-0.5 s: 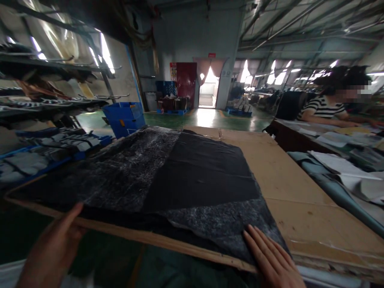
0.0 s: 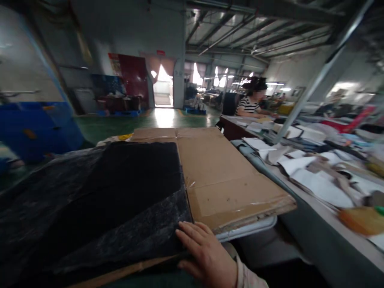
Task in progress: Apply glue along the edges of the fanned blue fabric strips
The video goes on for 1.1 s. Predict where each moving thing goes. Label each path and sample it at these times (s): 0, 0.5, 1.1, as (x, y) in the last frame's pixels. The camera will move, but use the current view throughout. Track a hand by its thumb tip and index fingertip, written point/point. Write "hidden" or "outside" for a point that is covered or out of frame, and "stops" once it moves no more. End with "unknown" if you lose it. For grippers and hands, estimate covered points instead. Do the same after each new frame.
black fabric-covered board: (96, 204) (108, 195) (119, 188)
right hand: (187, 261)/(178, 230) (261, 226)/(243, 208) (281, 192)/(283, 190)

